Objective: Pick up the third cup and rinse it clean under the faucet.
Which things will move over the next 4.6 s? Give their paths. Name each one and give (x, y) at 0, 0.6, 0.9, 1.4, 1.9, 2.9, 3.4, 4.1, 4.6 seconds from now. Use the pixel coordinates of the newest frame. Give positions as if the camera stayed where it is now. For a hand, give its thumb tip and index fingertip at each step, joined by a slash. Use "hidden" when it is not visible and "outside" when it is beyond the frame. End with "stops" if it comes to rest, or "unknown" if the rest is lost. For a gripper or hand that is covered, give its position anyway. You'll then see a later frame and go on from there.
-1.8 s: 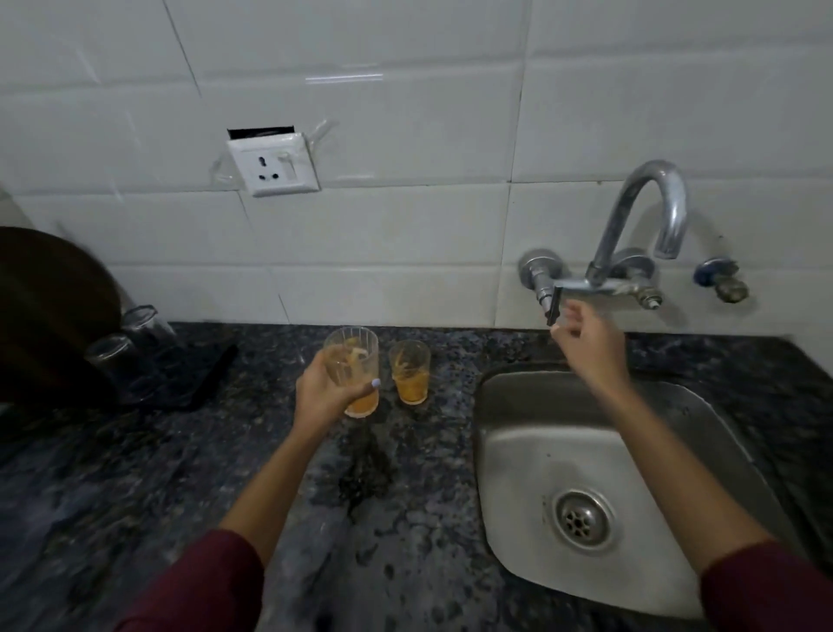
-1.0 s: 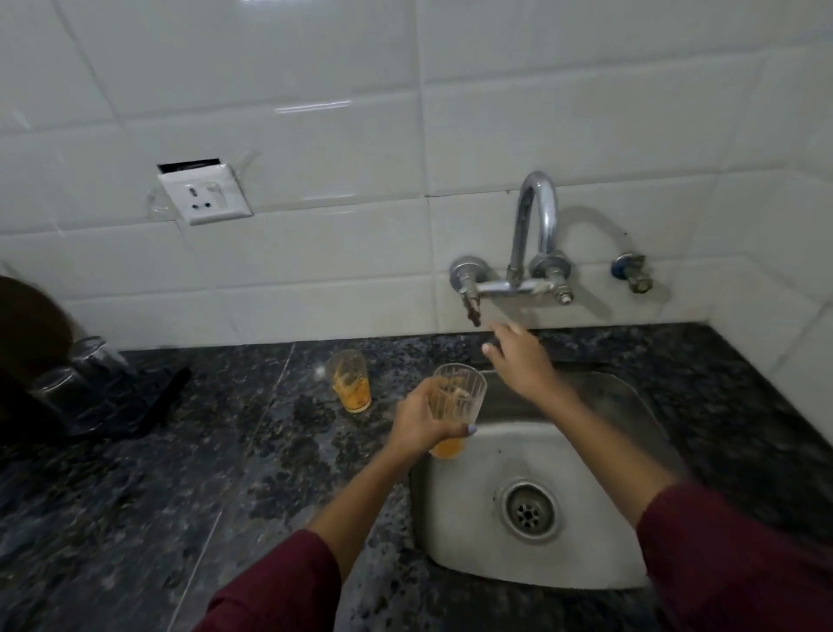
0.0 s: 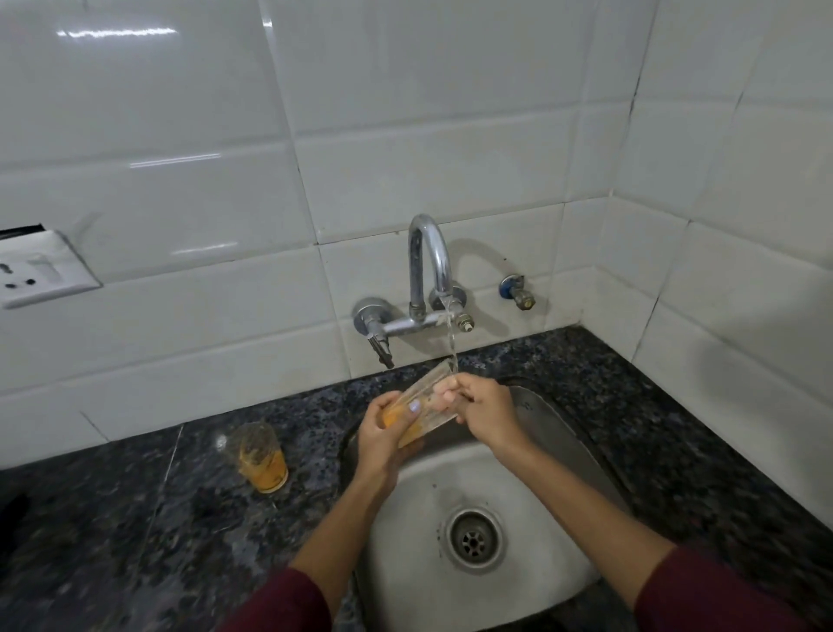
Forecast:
tall ribbed clear glass: (420, 404) (417, 402) (416, 401) (420, 401) (418, 402) (421, 401) (420, 411) (438, 514) (441, 474)
left hand: (425, 407)/(406, 398) (393, 384)/(400, 393) (394, 382)/(411, 395) (402, 380)/(415, 392) (400, 379)/(418, 394) (400, 378)/(414, 394) (399, 392)/(420, 409) (443, 460)/(461, 493) (461, 453)/(469, 449)
right hand: (446, 391)/(436, 391) (429, 393)/(417, 389) (435, 406)/(423, 404) (443, 401)/(432, 401) (431, 404)/(422, 399) (441, 423)/(422, 412) (446, 436)/(427, 425) (459, 466)/(448, 476) (458, 421)/(451, 440)

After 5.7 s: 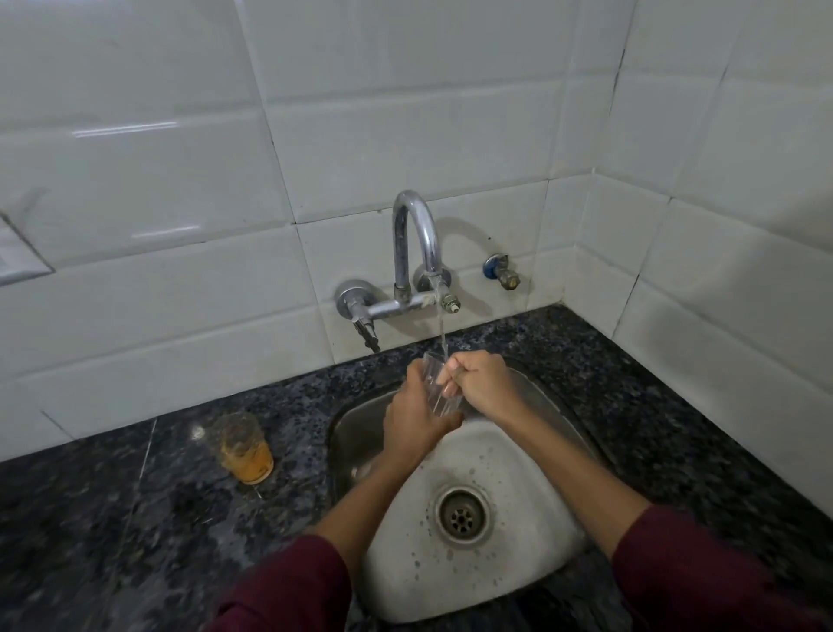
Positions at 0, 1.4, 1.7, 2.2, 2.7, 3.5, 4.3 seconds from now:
tall ribbed clear glass: (436, 395) (435, 403) (426, 420) (429, 460) (445, 410) (437, 388) (439, 391)
left hand: (464, 411)/(429, 362) (462, 400)/(426, 352) (459, 405)/(416, 376) (446, 421)/(438, 434) (446, 370)/(444, 385) (430, 368)/(435, 368) (425, 369)/(431, 362)
right hand: (452, 359)/(440, 381) (451, 361)/(441, 380) (438, 373)/(428, 370) (463, 426)/(464, 410) (448, 454)/(443, 365) (438, 427)/(433, 337) (429, 429)/(428, 345)

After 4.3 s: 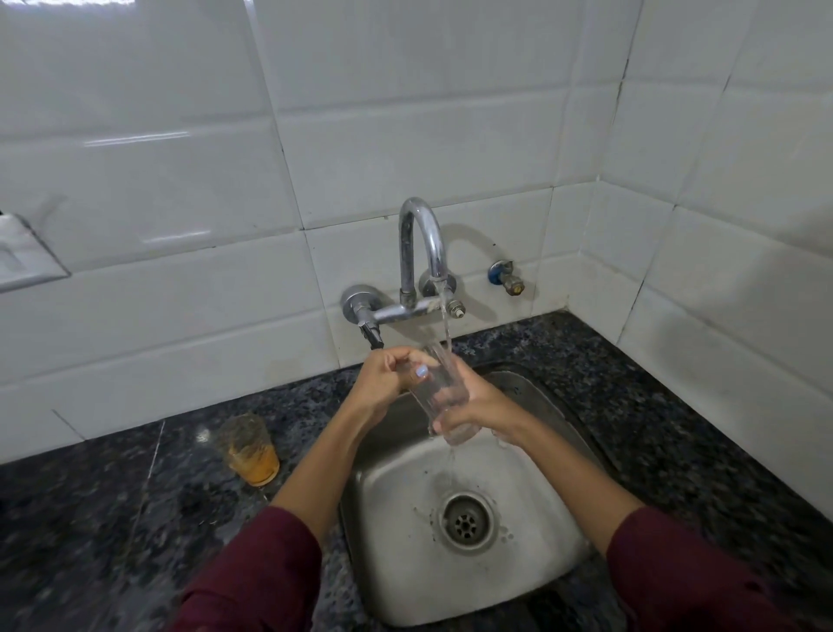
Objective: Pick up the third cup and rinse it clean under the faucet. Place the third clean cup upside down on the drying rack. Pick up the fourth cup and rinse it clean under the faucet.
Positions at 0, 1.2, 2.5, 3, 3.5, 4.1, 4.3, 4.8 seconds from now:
tall ribbed clear glass: (444, 395) (448, 383) (438, 432) (244, 422) outside outside stops
left hand: (430, 373)/(436, 366) (400, 383)/(381, 364) (461, 473)/(434, 429) (242, 468)/(222, 426) outside outside outside (253, 478)/(220, 440)
right hand: (433, 432)/(433, 349) (443, 425)/(446, 375) (435, 443)/(441, 359) (203, 448)/(214, 391) outside outside outside (261, 404)/(254, 394)

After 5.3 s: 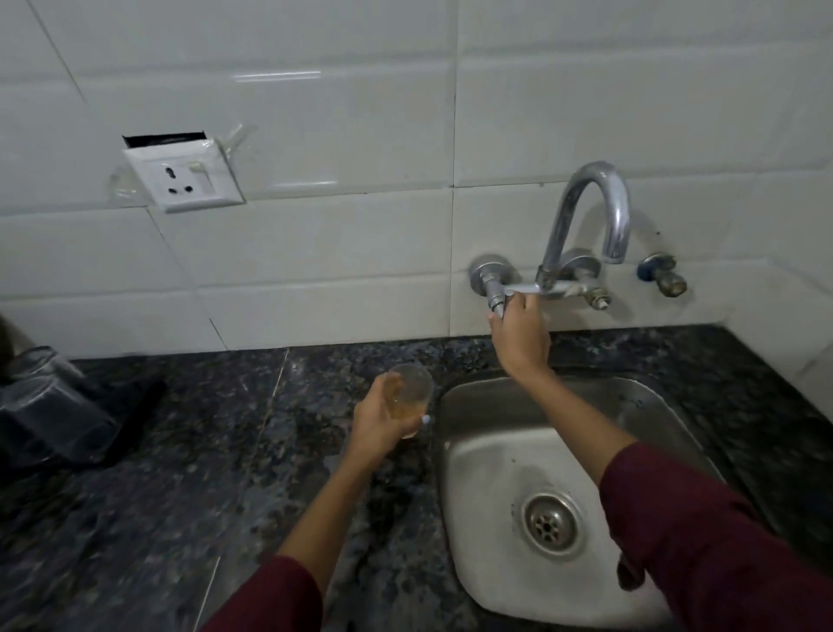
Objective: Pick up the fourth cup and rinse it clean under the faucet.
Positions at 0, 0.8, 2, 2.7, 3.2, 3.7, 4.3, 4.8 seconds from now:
short patterned clear glass: (407, 399) (545, 417) (550, 391) (551, 379) (556, 379) (550, 384) (550, 461) (562, 452)
left hand: (429, 419)/(401, 380) (582, 441)/(563, 385) (540, 357)/(546, 375) (545, 344)/(553, 361) (553, 347)/(551, 362) (542, 349)/(558, 371) (557, 408)/(600, 448) (569, 410)/(608, 444)
right hand: (493, 310)/(510, 299) (567, 425)/(551, 399) (572, 422)/(554, 404) (553, 387)/(533, 370) (571, 406)/(560, 392) (584, 400)/(557, 394) (573, 428)/(572, 438) (595, 415)/(585, 431)

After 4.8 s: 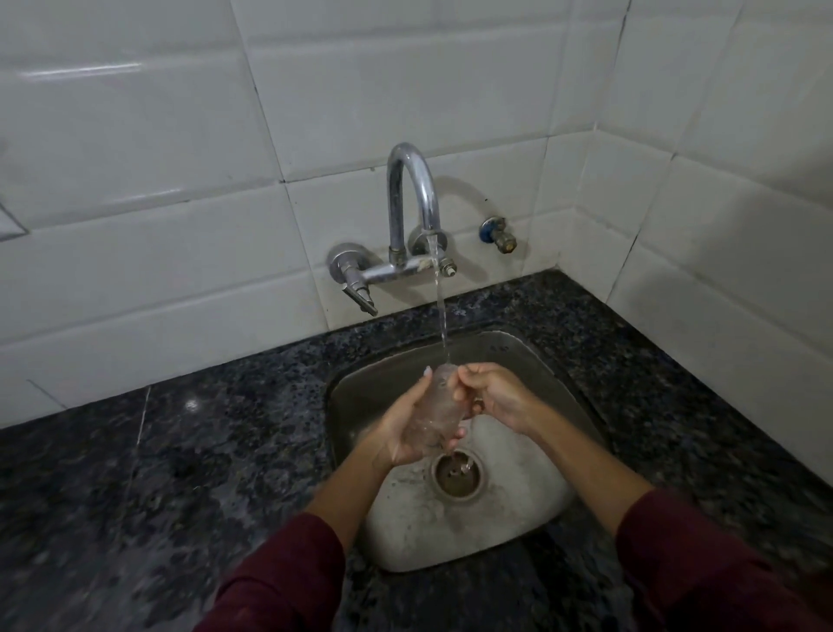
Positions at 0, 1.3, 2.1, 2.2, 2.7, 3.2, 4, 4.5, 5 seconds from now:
short patterned clear glass: (436, 410) (438, 376) (433, 377) (432, 379) (439, 420) (447, 357) (439, 370) (437, 374) (443, 360)
left hand: (434, 372)/(470, 392) (467, 369)/(450, 355) (455, 374)/(455, 355) (457, 378)/(452, 358) (456, 381)/(466, 407) (434, 338)/(439, 334) (440, 353)/(442, 353) (453, 386)/(432, 313) (401, 345)/(389, 329)
right hand: (456, 371)/(449, 387) (458, 341)/(448, 359) (456, 340)/(446, 357) (451, 341)/(443, 360) (446, 377)/(438, 378) (435, 398)/(462, 323) (433, 412)/(436, 326) (420, 412)/(422, 371) (433, 399)/(435, 350)

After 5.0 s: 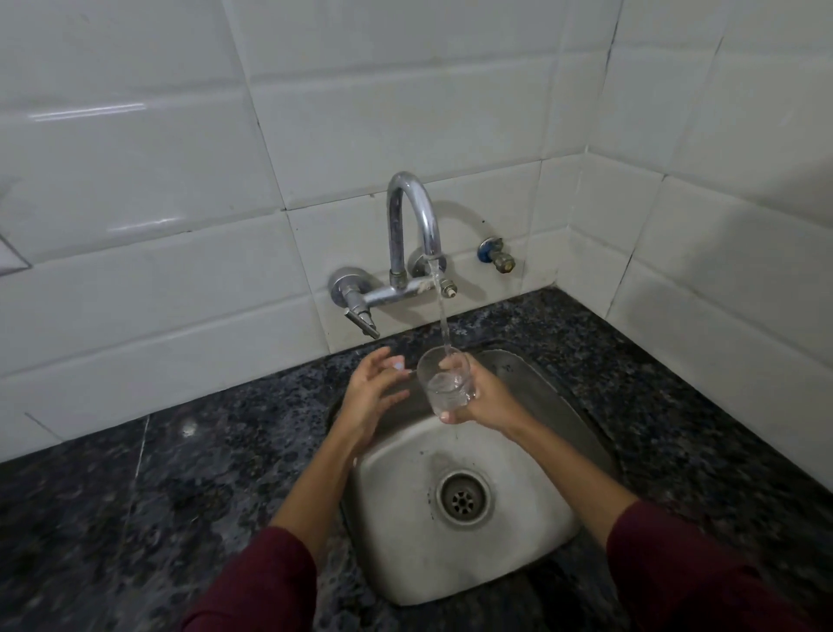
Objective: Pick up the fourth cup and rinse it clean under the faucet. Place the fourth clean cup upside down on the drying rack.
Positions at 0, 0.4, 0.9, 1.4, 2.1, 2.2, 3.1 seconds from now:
short patterned clear glass: (446, 382) (472, 401) (469, 427) (431, 417) (103, 435) outside outside
left hand: (404, 368)/(391, 352) (374, 323)/(349, 310) (422, 428)/(425, 394) (455, 445)/(424, 414) (55, 566)/(44, 556) outside outside
right hand: (438, 422)/(439, 372) (481, 435)/(473, 376) (491, 441)/(469, 389) (418, 426)/(431, 369) (74, 468)/(91, 408) outside outside

